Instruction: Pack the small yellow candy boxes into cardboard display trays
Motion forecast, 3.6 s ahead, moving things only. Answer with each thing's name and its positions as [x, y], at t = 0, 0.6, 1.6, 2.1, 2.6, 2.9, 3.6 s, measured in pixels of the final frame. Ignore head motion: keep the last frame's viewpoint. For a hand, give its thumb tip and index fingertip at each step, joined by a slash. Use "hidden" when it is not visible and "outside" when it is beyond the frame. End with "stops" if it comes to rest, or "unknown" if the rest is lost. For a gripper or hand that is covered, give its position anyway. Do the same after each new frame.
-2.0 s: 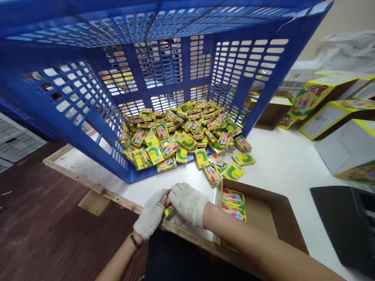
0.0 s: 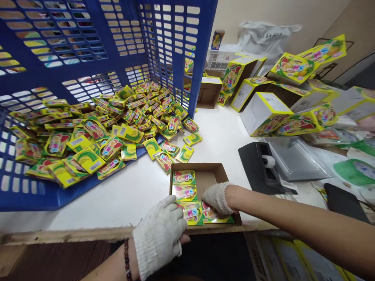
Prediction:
stack of yellow candy boxes: [165, 162] [165, 167] [199, 160] [211, 183] [209, 191] [209, 193] hidden
small yellow candy box: [152, 148] [152, 148] [152, 148] [150, 154] [148, 161] [179, 163] [207, 182]
left hand: [189, 237]/[184, 235] [161, 167]/[166, 164] [200, 175]/[195, 156] [168, 161]/[166, 160] [151, 160]/[152, 159] [172, 161]/[179, 159] [224, 211]/[212, 198]
right hand: [223, 222]/[218, 213] [223, 213]/[217, 208] [204, 162]/[202, 159] [215, 177]/[209, 175] [214, 196]/[205, 188] [204, 182]/[199, 177] [206, 175]/[205, 174]

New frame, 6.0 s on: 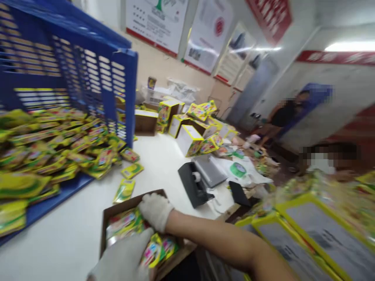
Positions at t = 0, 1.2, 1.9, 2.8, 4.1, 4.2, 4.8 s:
small yellow candy box: [154, 251] [142, 266] [112, 227] [55, 232] [118, 229] [119, 229] hidden
left hand: [157, 248]/[161, 229] [151, 280]/[151, 254] [128, 225]/[130, 201] [101, 222]/[85, 219] outside outside [43, 244]/[94, 256]
right hand: [146, 211]/[146, 210] [151, 223]/[147, 218] [139, 213]/[134, 193] [102, 241]/[99, 218] [136, 225]/[125, 224] [135, 226]/[125, 224] [100, 236]/[51, 229]

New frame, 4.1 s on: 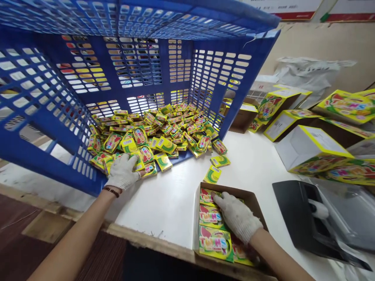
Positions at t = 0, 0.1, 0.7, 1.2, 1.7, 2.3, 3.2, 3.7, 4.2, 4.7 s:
stack of yellow candy boxes: [135, 162] [135, 161] [216, 207] [246, 210] [252, 207] [240, 206] hidden hidden hidden hidden
small yellow candy box: [163, 162] [163, 162] [163, 162] [163, 162] [163, 162] [163, 162] [228, 188] [240, 204] [238, 205] hidden
small yellow candy box: hidden hidden [151, 162] [151, 162] [151, 162] [151, 162] [151, 162] [151, 162] [148, 163] [190, 182]
left hand: [143, 170]/[136, 158] [143, 168]/[135, 157] [202, 183]/[214, 208] [226, 203]/[229, 208] [230, 196]/[227, 194] [193, 187]/[193, 182] [223, 189]/[220, 184] [244, 250]/[232, 227] [163, 177]/[171, 171] [177, 179]/[182, 178]
right hand: [224, 205]/[213, 198] [223, 206]/[213, 198] [221, 198]/[208, 177] [256, 209]/[251, 208] [256, 206]/[251, 205] [252, 231]/[239, 220] [239, 185]/[234, 180] [245, 200]/[243, 200] [239, 216]/[230, 208] unknown

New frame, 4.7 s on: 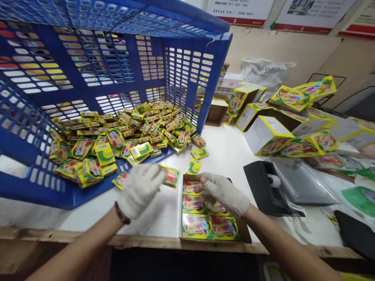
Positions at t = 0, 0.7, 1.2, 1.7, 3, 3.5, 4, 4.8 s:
small yellow candy box: [168, 176] [197, 190] [212, 190] hidden hidden hidden hidden hidden
small yellow candy box: [121, 180] [121, 180] [130, 188] [201, 188] hidden hidden hidden hidden
stack of yellow candy boxes: [141, 151] [141, 151] [141, 151] [141, 151] [145, 154] [203, 189] [212, 169] [217, 197]
left hand: [156, 176]/[161, 174] [192, 189]/[196, 180] [121, 189]/[129, 182] [190, 197]/[195, 180] [145, 157]/[141, 152] [199, 174]/[209, 178] [207, 181]/[197, 168] [214, 188]/[212, 180]

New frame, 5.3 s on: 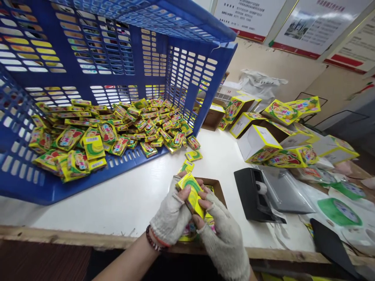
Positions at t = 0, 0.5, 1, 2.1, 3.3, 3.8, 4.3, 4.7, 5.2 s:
stack of yellow candy boxes: [192, 194] [195, 191] [203, 191] [197, 178] [212, 192] hidden hidden hidden hidden
small yellow candy box: [186, 167] [186, 167] [186, 167] [186, 167] [186, 167] [186, 167] [186, 170] [210, 175] [204, 190]
left hand: [193, 186]/[191, 173] [193, 189]/[186, 171] [207, 196]/[196, 179] [186, 178]/[193, 173] unknown
right hand: [199, 214]/[198, 199] [205, 213]/[205, 206] [207, 203]/[206, 185] [220, 235]/[215, 222] [217, 207]/[209, 202] [209, 207]/[204, 201] [188, 174]/[183, 169] [213, 171]/[206, 165] [205, 191]/[203, 193]

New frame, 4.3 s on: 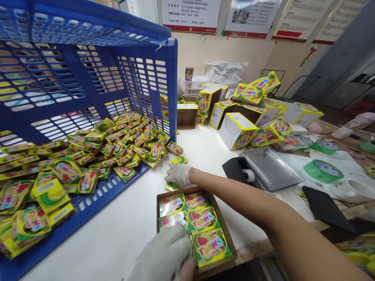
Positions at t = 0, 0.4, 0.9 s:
small yellow candy box: [172, 183] [194, 183] [194, 201]
left hand: [193, 261]/[197, 256] [196, 245]/[194, 221] [192, 231]/[194, 230]
right hand: [176, 187]/[169, 183] [196, 178]/[189, 172] [195, 202]/[194, 204]

